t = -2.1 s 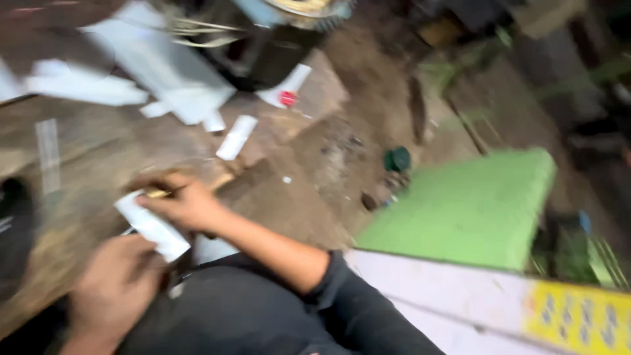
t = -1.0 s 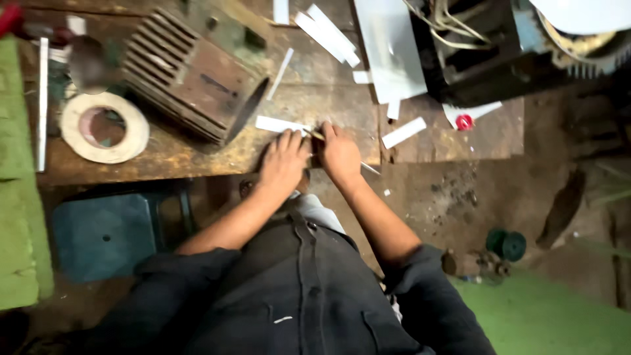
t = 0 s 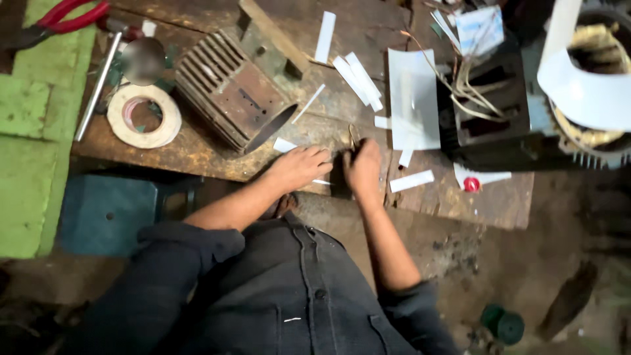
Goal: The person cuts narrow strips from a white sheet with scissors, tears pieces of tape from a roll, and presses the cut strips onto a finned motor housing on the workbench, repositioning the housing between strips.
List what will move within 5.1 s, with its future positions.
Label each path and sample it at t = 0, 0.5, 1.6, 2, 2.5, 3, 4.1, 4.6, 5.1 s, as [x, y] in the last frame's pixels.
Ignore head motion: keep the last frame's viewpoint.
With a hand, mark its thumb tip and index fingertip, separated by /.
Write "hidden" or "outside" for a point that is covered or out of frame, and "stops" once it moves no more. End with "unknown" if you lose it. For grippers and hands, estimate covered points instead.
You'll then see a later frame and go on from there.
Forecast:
rusty finned motor housing: [240, 85] [240, 85] [240, 85] [240, 85] [240, 85] [239, 89] [278, 90] [272, 93] [249, 93]
white insulation strip: [290, 147] [280, 168] [265, 144] [267, 143] [263, 139] hidden hidden hidden hidden
left hand: [317, 171]/[325, 165] [276, 166]/[273, 157] [228, 200]/[217, 187] [226, 196]/[216, 184] [203, 151]/[187, 135] [211, 128]/[181, 71] [258, 144]/[255, 130] [258, 132]/[258, 130] [210, 116]/[210, 111]
right hand: [345, 150]/[359, 140] [285, 182]/[288, 162] [261, 146]/[273, 140] [263, 147]/[272, 140] [262, 146]/[270, 144] [267, 138]/[273, 135] [360, 74]/[344, 72] [354, 88]/[342, 84] [327, 141]/[328, 137]

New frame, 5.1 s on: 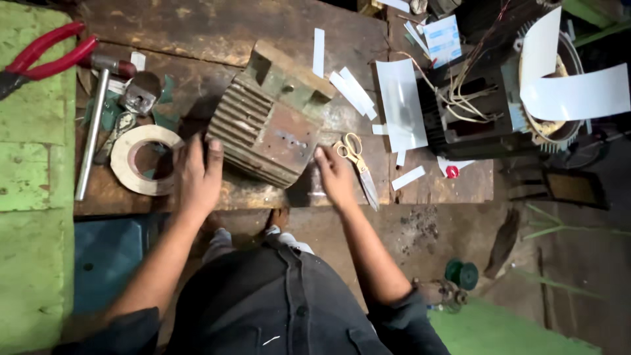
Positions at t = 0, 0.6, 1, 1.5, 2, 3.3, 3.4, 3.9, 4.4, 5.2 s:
white insulation strip: [358, 97] [358, 97] [353, 91] [389, 183] [424, 221] [383, 219] [366, 214] hidden hidden [370, 205]
left hand: [214, 145]/[206, 138] [218, 194]/[199, 183] [297, 169]/[273, 147] [342, 165]/[338, 140] [349, 177]/[349, 169] [352, 190]/[348, 171] [345, 188]/[337, 172] [346, 178]/[342, 171] [348, 187]/[349, 179] [334, 190]/[333, 185]
right hand: [325, 151]/[321, 146] [359, 110]/[368, 102] [352, 101]/[359, 90] [362, 128]/[363, 114] [361, 180]/[363, 174] [349, 163]/[349, 158] [349, 160]/[346, 150] [346, 159]/[345, 152] [356, 181]/[360, 178] [345, 191]/[351, 186]

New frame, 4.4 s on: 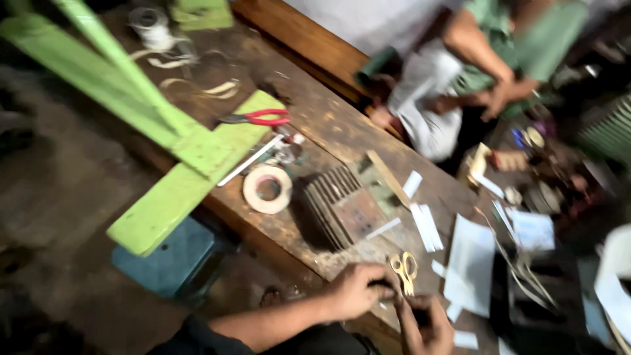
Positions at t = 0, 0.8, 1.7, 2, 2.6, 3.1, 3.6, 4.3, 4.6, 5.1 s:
gold-handled scissors: [406, 279] [406, 279] [393, 280] [386, 292] [405, 301] [407, 317] [424, 316] [395, 284] [394, 283] [397, 278]
white insulation strip: hidden [382, 299] [360, 267] [359, 267] [342, 265] [387, 294] [389, 316] [365, 261] stops
left hand: [388, 294]/[391, 286] [374, 294]/[375, 290] [361, 301]/[371, 283] [359, 305]/[369, 289] [363, 285]/[370, 281] [376, 323]/[383, 318] [392, 291]/[391, 286] [364, 294]/[377, 278] [361, 300]/[374, 284] [365, 295]/[372, 287]
right hand: [399, 302]/[403, 302] [383, 306]/[391, 306] [386, 285]/[390, 278] [381, 298]/[383, 286] [392, 290]/[385, 294] [391, 300]/[385, 304] [399, 299]/[400, 296] [386, 285]/[394, 289] [384, 286]/[390, 294] [388, 276]/[395, 279]

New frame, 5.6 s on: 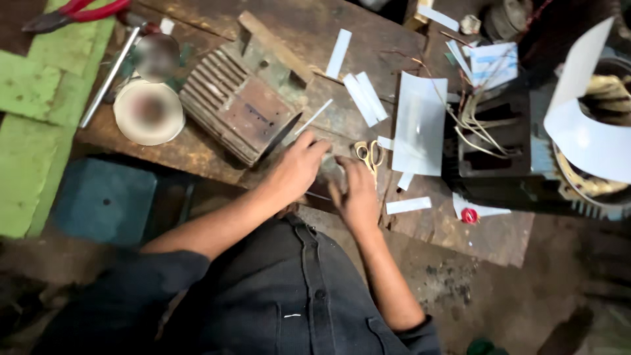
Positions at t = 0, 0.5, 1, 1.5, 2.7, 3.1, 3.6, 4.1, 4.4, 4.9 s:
white insulation strip: [330, 168] [282, 160] [260, 147] [273, 155] hidden hidden hidden hidden hidden hidden
white insulation strip: [362, 100] [362, 100] [362, 100] [362, 100] [362, 100] [362, 100] [362, 100] [359, 98] [314, 149] [329, 180]
left hand: [319, 158]/[322, 148] [253, 179]/[245, 166] [220, 204]/[208, 191] [218, 206]/[207, 193] [175, 146]/[164, 139] [164, 88]/[173, 86] [169, 88]/[176, 101] [175, 118]/[168, 110] [251, 186]/[247, 175] [328, 176]/[327, 166]
right hand: [332, 181]/[344, 159] [280, 168]/[285, 153] [260, 146]/[261, 143] [269, 160]/[278, 151] [261, 151]/[268, 148] [264, 151]/[273, 148] [274, 153]/[284, 148] [362, 115]/[375, 109] [348, 152]/[345, 142] [344, 177]/[348, 172]

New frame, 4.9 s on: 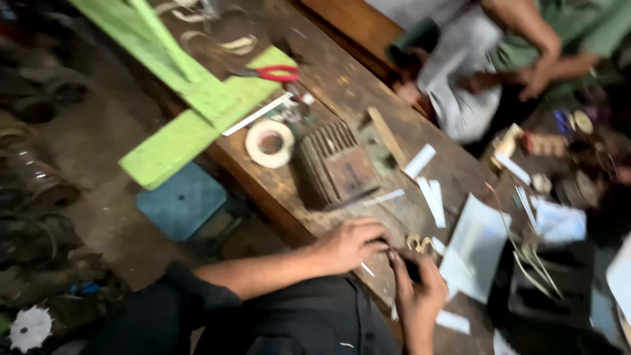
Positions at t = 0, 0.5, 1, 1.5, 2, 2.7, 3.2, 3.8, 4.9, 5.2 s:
gold-handled scissors: [416, 249] [416, 249] [416, 249] [416, 249] [416, 249] [416, 249] [416, 249] [398, 250] [399, 262] [414, 270]
white insulation strip: [387, 246] [383, 237] [367, 250] [370, 260] [362, 260] [359, 252] [370, 266] [361, 234] [378, 245] [389, 252]
left hand: [383, 247]/[386, 238] [378, 238]/[384, 233] [376, 242]/[372, 232] [361, 269]/[372, 248] [354, 261]/[359, 251] [355, 258]/[361, 249] [365, 264]/[368, 257] [361, 267]/[370, 257] [357, 276]/[368, 279] [381, 260]/[382, 244]
right hand: [395, 255]/[400, 253] [389, 246]/[397, 244] [392, 251]/[396, 244] [385, 272]/[390, 266] [372, 277]/[379, 273] [362, 266]/[367, 265] [368, 278]/[373, 279] [398, 262]/[410, 258] [385, 259]/[378, 264] [392, 264]/[396, 262]

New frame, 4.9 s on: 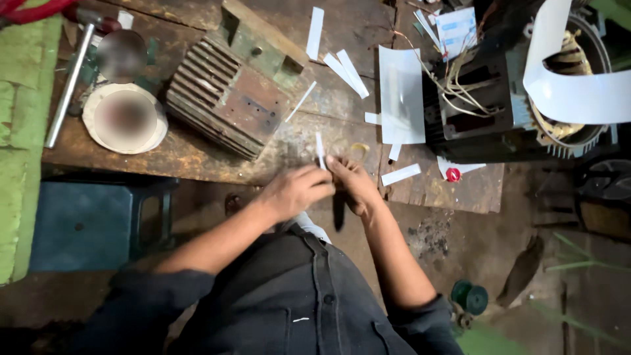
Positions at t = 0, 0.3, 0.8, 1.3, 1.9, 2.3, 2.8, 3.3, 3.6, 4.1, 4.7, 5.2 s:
gold-handled scissors: [350, 163] [370, 168] [343, 151] [326, 160] [325, 143] [320, 123] [351, 138] stops
white insulation strip: [320, 152] [336, 158] [289, 142] [291, 151] [289, 150] [279, 149] [316, 148] [287, 152] [274, 165] [281, 144] [267, 120] hidden
left hand: [317, 191]/[329, 187] [334, 170]/[326, 154] [317, 160]/[318, 155] [304, 180]/[309, 160] [304, 166]/[309, 151] [298, 162]/[305, 151] [303, 142]/[302, 131] [284, 182]/[276, 180] [282, 197]/[277, 194] [266, 189]/[261, 186] [262, 192]/[257, 189] [260, 192]/[255, 189]
right hand: [331, 156]/[327, 163] [341, 161]/[343, 157] [336, 151]/[345, 146] [325, 163]/[327, 154] [319, 143]/[321, 133] [316, 125]/[320, 115] [316, 160]/[324, 135] [309, 151]/[319, 131] [295, 151]/[288, 147] [276, 147]/[285, 140] [266, 122]/[272, 114] [266, 119]/[271, 104]

